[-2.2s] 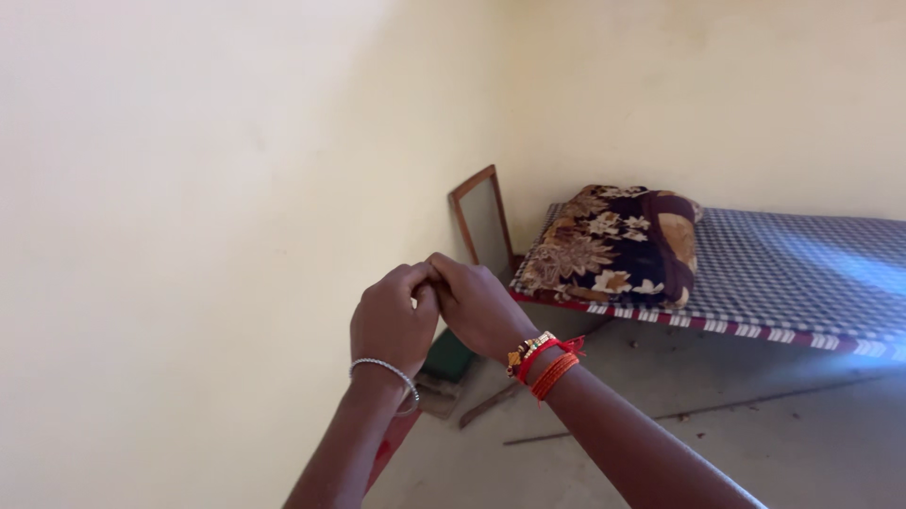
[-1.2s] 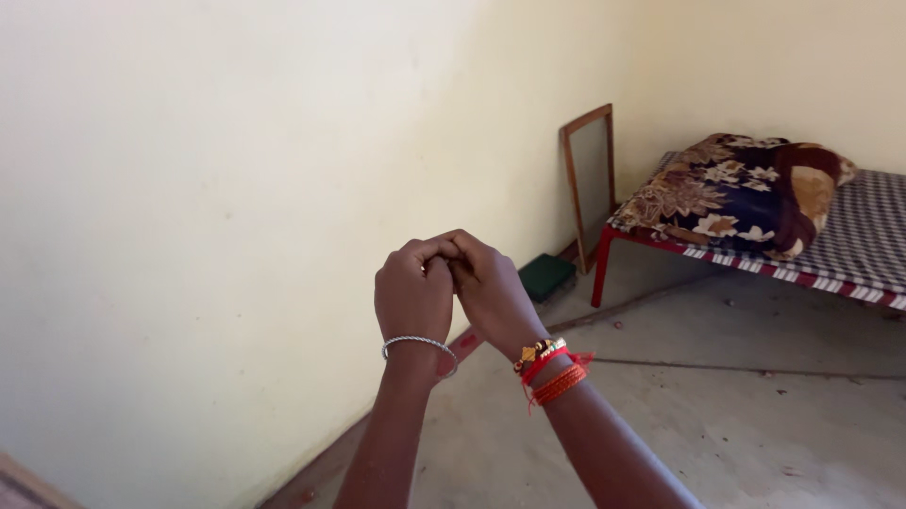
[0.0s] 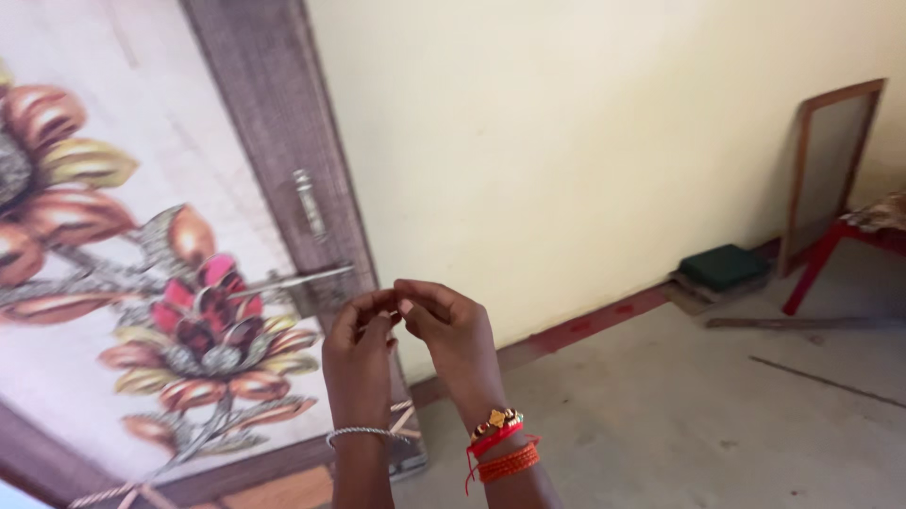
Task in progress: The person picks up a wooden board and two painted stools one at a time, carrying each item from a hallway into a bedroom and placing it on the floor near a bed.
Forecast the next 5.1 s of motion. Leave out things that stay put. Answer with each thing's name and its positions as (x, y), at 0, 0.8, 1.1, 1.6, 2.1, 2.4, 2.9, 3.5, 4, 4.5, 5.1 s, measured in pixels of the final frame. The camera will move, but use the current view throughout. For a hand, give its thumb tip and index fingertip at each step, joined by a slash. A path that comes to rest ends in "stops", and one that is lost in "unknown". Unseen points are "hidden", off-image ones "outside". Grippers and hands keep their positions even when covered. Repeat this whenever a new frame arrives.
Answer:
left hand: (382, 313)/(392, 295) (328, 254)/(336, 248) (319, 245)/(321, 240) (247, 268)/(245, 262) (31, 295)/(26, 289) outside outside outside unknown
right hand: (409, 304)/(401, 284) (347, 247)/(338, 244) (335, 234)/(323, 234) (264, 259)/(250, 260) (54, 279)/(35, 284) outside outside outside unknown

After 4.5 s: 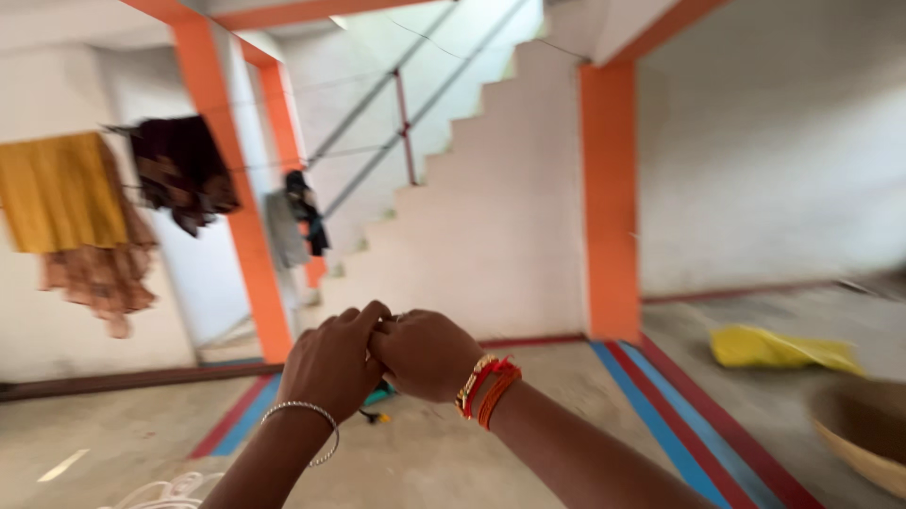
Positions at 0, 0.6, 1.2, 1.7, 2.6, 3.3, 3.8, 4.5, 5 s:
left hand: (379, 353)/(381, 321) (210, 349)/(207, 323) (27, 360)/(12, 333) outside outside outside outside outside unknown
right hand: (382, 361)/(385, 354) (223, 366)/(209, 350) (30, 373)/(17, 354) outside outside outside outside outside unknown

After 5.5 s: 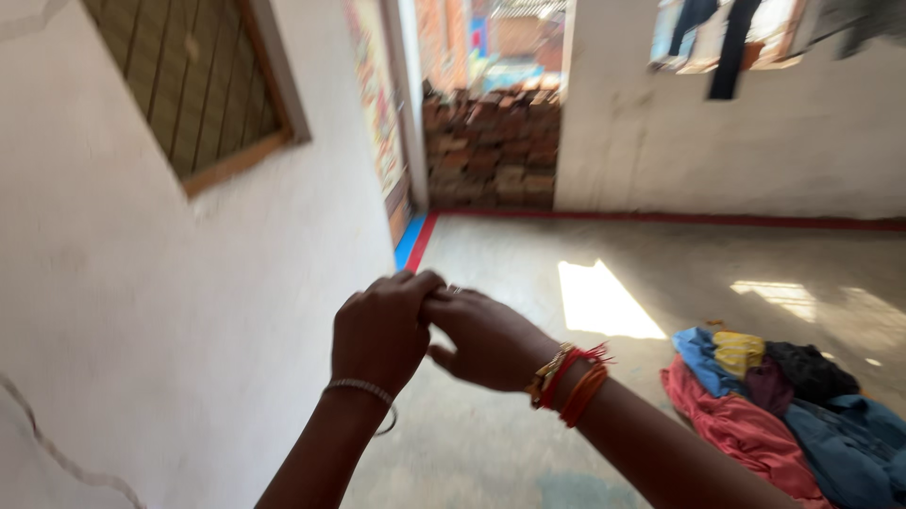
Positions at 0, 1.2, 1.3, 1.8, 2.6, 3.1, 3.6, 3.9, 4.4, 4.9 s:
left hand: (420, 307)/(434, 295) (414, 481)/(414, 471) (414, 486)/(415, 472) outside/(425, 498) outside/(449, 496) outside/(431, 501) outside outside (415, 494)/(379, 497) (352, 462)/(332, 463)
right hand: (427, 350)/(415, 324) (418, 477)/(421, 475) (419, 484)/(420, 485) (520, 507)/(506, 486) outside/(499, 486) outside/(533, 486) outside/(569, 490) outside/(562, 485) (506, 441)/(507, 436) (407, 450)/(413, 404)

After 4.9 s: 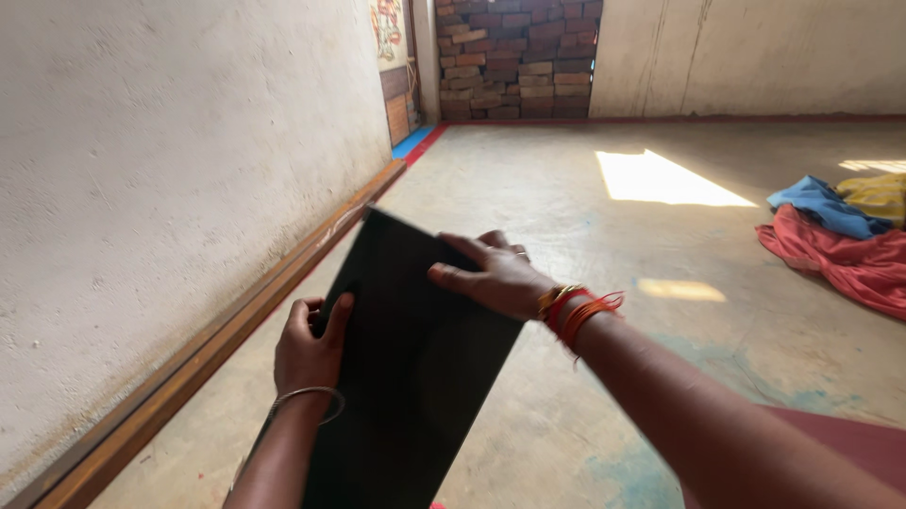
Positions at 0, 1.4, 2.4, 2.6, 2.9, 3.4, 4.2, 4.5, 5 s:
dark green painted wooden stool: (389, 375) (444, 384) (478, 366) (482, 364) (472, 341) (442, 247) outside hidden hidden
left hand: (352, 298)/(326, 314) (387, 328)/(379, 330) (405, 330)/(400, 350) (405, 342)/(399, 356) (416, 355)/(404, 360) (368, 310)/(369, 325) outside outside unknown
right hand: (433, 273)/(446, 237) (504, 292)/(531, 288) (538, 256)/(569, 256) (539, 268)/(538, 274) (531, 335)/(535, 338) (508, 278)/(505, 294) outside outside outside

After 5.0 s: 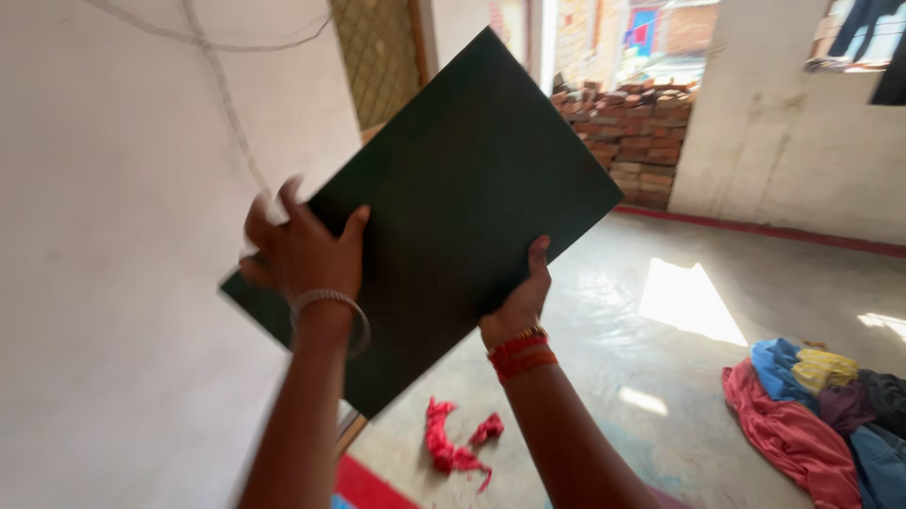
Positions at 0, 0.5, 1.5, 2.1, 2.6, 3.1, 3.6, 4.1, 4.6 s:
dark green painted wooden stool: (425, 226) (300, 307) outside hidden hidden hidden hidden hidden hidden
left hand: (366, 213)/(298, 187) (224, 453)/(253, 443) unknown
right hand: (549, 234)/(510, 228) (452, 340)/(399, 308) outside unknown

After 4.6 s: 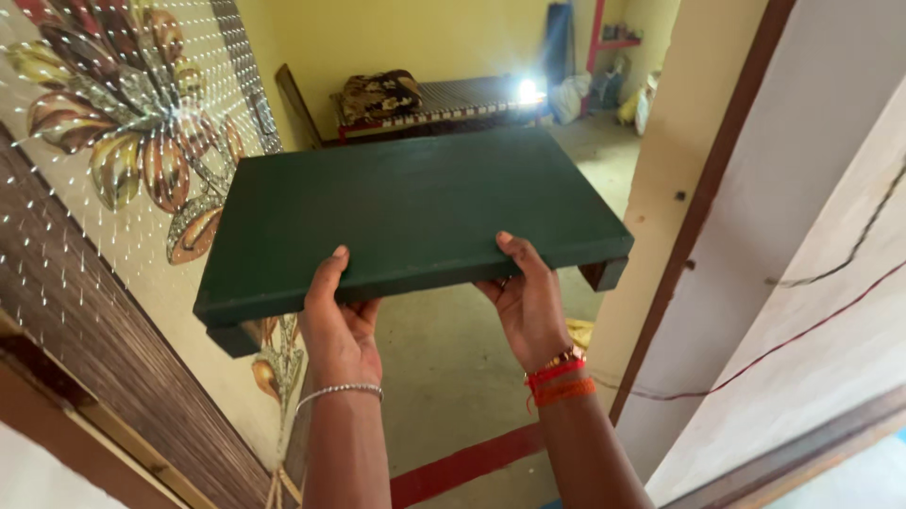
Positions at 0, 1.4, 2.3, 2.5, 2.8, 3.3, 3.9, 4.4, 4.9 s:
dark green painted wooden stool: (408, 215) (446, 185) (572, 160) (565, 152) (555, 146) (546, 134) (518, 106) (492, 86) (477, 83)
left hand: (338, 253)/(334, 246) (399, 193)/(398, 200) (524, 164)/(519, 174) (521, 156)/(514, 166) (517, 150)/(510, 160) (513, 140)/(506, 150) (496, 108)/(491, 118) (467, 96)/(486, 123) (459, 90)/(448, 89)
right hand: (511, 237)/(502, 243) (518, 193)/(517, 196) (641, 171)/(633, 178) (630, 159)/(623, 167) (614, 148)/(608, 156) (600, 140)/(596, 148) (564, 106)/(558, 113) (496, 89)/(504, 88) (485, 84)/(491, 86)

